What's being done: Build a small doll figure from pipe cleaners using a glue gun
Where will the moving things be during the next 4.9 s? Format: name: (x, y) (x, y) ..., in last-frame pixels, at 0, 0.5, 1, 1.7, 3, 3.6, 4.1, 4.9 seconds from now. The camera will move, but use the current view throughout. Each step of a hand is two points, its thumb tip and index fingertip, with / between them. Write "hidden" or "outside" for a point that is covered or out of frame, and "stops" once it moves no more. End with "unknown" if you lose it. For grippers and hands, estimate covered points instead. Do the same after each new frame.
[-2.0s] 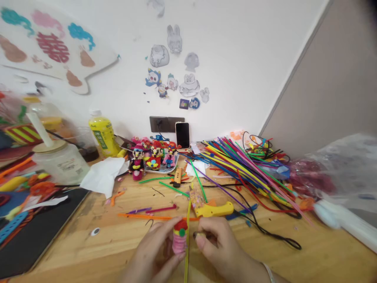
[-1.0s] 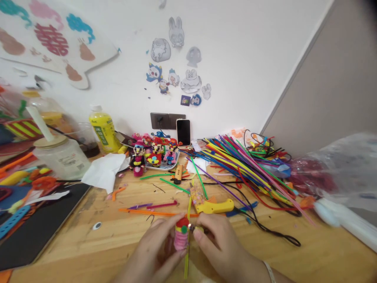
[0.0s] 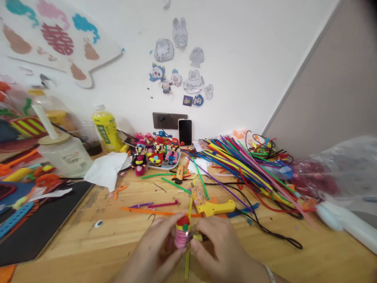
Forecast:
pink pipe-cleaner doll body: (182, 232) (180, 230) (179, 232) (179, 233) (178, 231) (177, 222) (170, 215) (190, 241)
small yellow lighter: (197, 237) (198, 234) (200, 228) (198, 229) (198, 230) (207, 213) (216, 189) (221, 190)
left hand: (181, 241)/(186, 217) (180, 238)/(184, 217) (178, 238)/(185, 218) (177, 238)/(186, 220) (180, 237)/(185, 215) (177, 234)/(179, 209) (170, 218)/(167, 201) (186, 237)/(178, 209)
right hand: (191, 242)/(188, 241) (193, 239)/(193, 240) (196, 232)/(198, 234) (194, 233)/(198, 235) (194, 234)/(199, 236) (203, 214)/(211, 224) (220, 189)/(215, 185) (195, 227)/(194, 240)

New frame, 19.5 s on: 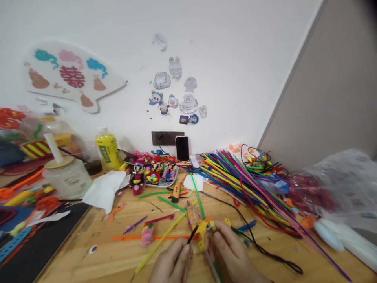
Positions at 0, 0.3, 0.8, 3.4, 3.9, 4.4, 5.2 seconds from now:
small yellow lighter: (212, 226) (219, 219) (217, 233) (218, 236) (219, 234) (216, 236) (214, 235)
black pipe cleaner: (192, 235) (195, 238) (199, 246) (198, 241) stops
left hand: (191, 245)/(189, 264) (192, 249)/(194, 266) (194, 254)/(195, 274) (188, 249)/(185, 267) unknown
right hand: (214, 232)/(203, 231) (212, 229)/(209, 223) (208, 237)/(207, 238) (218, 233)/(218, 253) (220, 231)/(219, 252) (215, 236)/(218, 253) (214, 238)/(215, 251)

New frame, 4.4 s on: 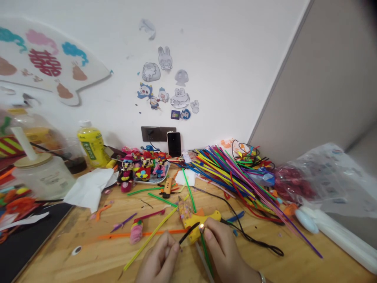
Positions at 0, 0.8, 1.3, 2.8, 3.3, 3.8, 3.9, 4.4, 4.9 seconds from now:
small yellow lighter: (206, 229) (204, 228) (202, 229) (200, 232) (199, 233) (198, 235) (199, 236) (197, 238) (196, 240)
right hand: (205, 228)/(207, 245) (203, 230)/(205, 243) (202, 232)/(204, 243) (199, 234)/(201, 244) (198, 235)/(200, 244) (196, 237)/(199, 246) (196, 239)/(198, 246) (195, 241)/(196, 246) (194, 242)/(196, 247)

